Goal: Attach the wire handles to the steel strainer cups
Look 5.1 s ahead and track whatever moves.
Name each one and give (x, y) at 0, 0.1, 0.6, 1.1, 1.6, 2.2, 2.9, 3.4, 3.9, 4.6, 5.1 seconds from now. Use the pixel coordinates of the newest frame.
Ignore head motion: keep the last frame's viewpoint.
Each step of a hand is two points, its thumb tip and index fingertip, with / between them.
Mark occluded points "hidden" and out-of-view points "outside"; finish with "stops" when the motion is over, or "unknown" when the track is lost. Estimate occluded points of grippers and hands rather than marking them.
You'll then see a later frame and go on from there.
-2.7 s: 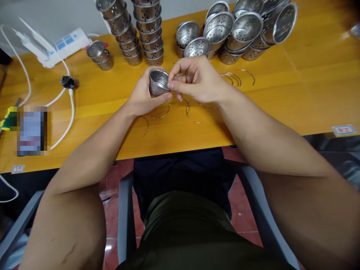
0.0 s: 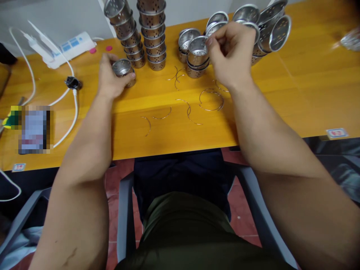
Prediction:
perforated steel strainer cup: (122, 69) (125, 70) (128, 64) (159, 71) (156, 70) (155, 76) (168, 85) (170, 85) (170, 85) (164, 85) (164, 86)
perforated steel strainer cup: (129, 80) (132, 81) (136, 81) (133, 77) stops
curved wire handle: (186, 102) (186, 102) (184, 102) (184, 104) (189, 77) (182, 66) (176, 73) (175, 75) (174, 77) (170, 86) (169, 87)
left hand: (136, 86)/(123, 81) (148, 90)/(133, 83) (143, 77)/(119, 50) (171, 93)/(152, 38) (164, 94)/(150, 53) (167, 95)/(155, 63) (174, 104)/(164, 75) (178, 101)/(166, 74) (180, 105)/(167, 73) (173, 105)/(165, 75) (172, 104)/(163, 76)
right hand: (207, 44)/(206, 51) (197, 60)/(195, 63) (186, 103)/(184, 103) (191, 109)/(188, 103) (185, 82)/(191, 72) (173, 71)/(185, 67) (166, 78)/(170, 77) (164, 78)/(174, 79) (162, 80)/(170, 78) (164, 87)/(174, 84) (162, 93)/(173, 87)

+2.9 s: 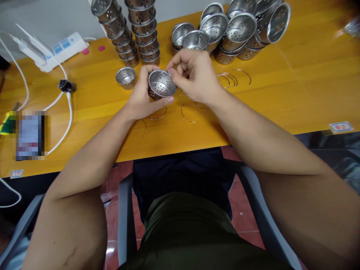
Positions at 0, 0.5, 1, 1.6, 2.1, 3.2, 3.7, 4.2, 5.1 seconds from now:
perforated steel strainer cup: (161, 85) (163, 85) (163, 85) (157, 85) (157, 86) (200, 11) (215, 18) (212, 18) (215, 18)
perforated steel strainer cup: (126, 78) (126, 78) (126, 78) (126, 78) (126, 78) (126, 78) (126, 78) (124, 76) (147, 71)
curved wire handle: (168, 72) (168, 74) (167, 77) (161, 87) (161, 87) hidden hidden hidden hidden
curved wire handle: (199, 90) (199, 90) (199, 90) (199, 90) (199, 90) (199, 90) (199, 90) (199, 90) (190, 92)
left hand: (170, 103)/(158, 74) (174, 100)/(160, 73) (176, 104)/(161, 72) (168, 105)/(159, 74) (168, 104)/(158, 75) (162, 96)/(150, 61) (161, 95)/(152, 64) (135, 69)/(115, 54) (160, 100)/(141, 48)
right hand: (159, 77)/(163, 76) (157, 78)/(168, 78) (155, 79)/(164, 77) (156, 88)/(167, 84) (155, 94)/(167, 87) (205, 32)/(198, 21) (216, 40)/(208, 26) (223, 38)/(207, 36) (194, 95)/(194, 93)

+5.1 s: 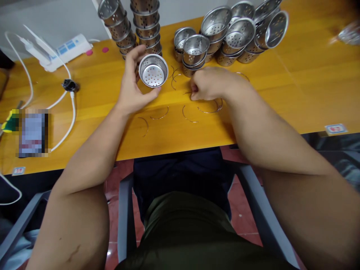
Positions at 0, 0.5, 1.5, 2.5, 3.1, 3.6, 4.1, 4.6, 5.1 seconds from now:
perforated steel strainer cup: (153, 72) (153, 74) (158, 77) (159, 81) (160, 81) (161, 83) stops
curved wire handle: (191, 93) (186, 87) (188, 98) (172, 73) (171, 71) (176, 76) (171, 76) (167, 87) (165, 86)
left hand: (163, 100)/(145, 50) (157, 105)/(144, 52) (164, 108)/(150, 60) (164, 115)/(155, 64) (162, 112)/(154, 64) (166, 109)/(159, 65) (170, 105)/(163, 66) (163, 110)/(161, 67) (160, 111)/(161, 66)
right hand: (195, 96)/(195, 95) (194, 91)/(188, 90) (191, 102)/(188, 99) (162, 76)/(165, 75) (166, 78)/(164, 75) (166, 75)/(169, 75) (164, 73)/(168, 77) (163, 88)/(173, 85) (159, 90)/(171, 85)

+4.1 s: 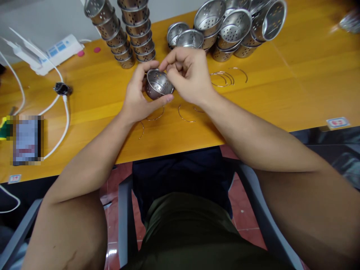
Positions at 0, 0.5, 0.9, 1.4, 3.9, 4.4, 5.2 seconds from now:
perforated steel strainer cup: (159, 84) (157, 84) (156, 84) (150, 77) (189, 31) stops
perforated steel strainer cup: (98, 9) (98, 9) (98, 9) (98, 9) (99, 6) outside (137, 75)
perforated steel strainer cup: (108, 27) (108, 27) (108, 27) (108, 27) (108, 24) (87, 15) (140, 88)
curved wire handle: (164, 76) (160, 87) (158, 86) (155, 77) hidden hidden hidden
left hand: (165, 106)/(156, 65) (158, 111)/(154, 66) (155, 112)/(154, 65) (157, 92)/(150, 60) (97, 44)/(98, 7) outside/(76, 12) (145, 99)/(133, 69)
right hand: (156, 73)/(161, 76) (155, 88)/(167, 84) (151, 91)/(165, 85) (164, 84)/(160, 81) (196, 24)/(195, 20) (219, 12)/(205, 15) (177, 101)/(176, 97)

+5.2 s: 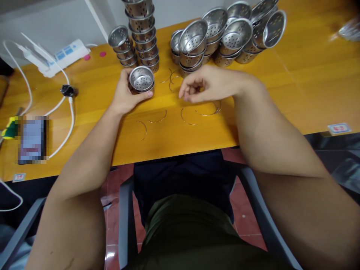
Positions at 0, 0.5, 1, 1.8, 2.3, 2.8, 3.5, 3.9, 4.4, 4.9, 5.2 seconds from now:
perforated steel strainer cup: (141, 79) (143, 81) (142, 77) (157, 90) (160, 91) (149, 82) (160, 86) stops
curved wire handle: (183, 119) (176, 115) (175, 91) (174, 77) (176, 80) (173, 72) (168, 72) (167, 75) stops
left hand: (148, 101)/(136, 73) (152, 99)/(139, 74) (151, 100)/(139, 66) (164, 124)/(160, 72) (167, 118)/(160, 76) (165, 99)/(148, 70) (161, 106)/(158, 74) (173, 101)/(160, 77) (168, 104)/(159, 75) (169, 105)/(160, 76) (169, 108)/(161, 76)
right hand: (179, 104)/(178, 100) (184, 114)/(185, 109) (179, 95)/(191, 92) (172, 88)/(184, 85) (163, 87)/(168, 83) (170, 83)/(172, 71) (160, 78)/(167, 77) (162, 80)/(167, 80) (160, 81)/(167, 78) stops

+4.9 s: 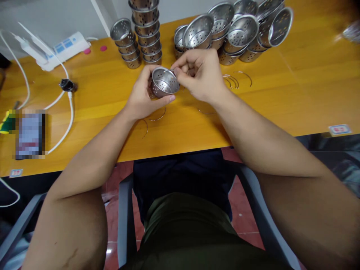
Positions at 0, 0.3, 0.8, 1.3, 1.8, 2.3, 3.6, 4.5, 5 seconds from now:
perforated steel strainer cup: (165, 83) (165, 83) (167, 83) (158, 81) (159, 80) (156, 78) hidden (214, 65) (214, 65)
curved wire handle: (171, 73) (171, 73) (169, 81) (163, 85) (162, 84) (161, 81) hidden hidden hidden
left hand: (171, 102)/(162, 72) (171, 105)/(163, 73) (179, 100)/(168, 72) (169, 102)/(163, 71) (171, 95)/(161, 67) (171, 87)/(155, 64) (162, 88)/(149, 64) (156, 95)/(144, 70) (158, 96)/(146, 70)
right hand: (164, 76)/(172, 75) (162, 76)/(172, 73) (159, 82)/(167, 74) (163, 87)/(170, 84) (155, 86)/(168, 82) (158, 83)/(162, 67) unknown

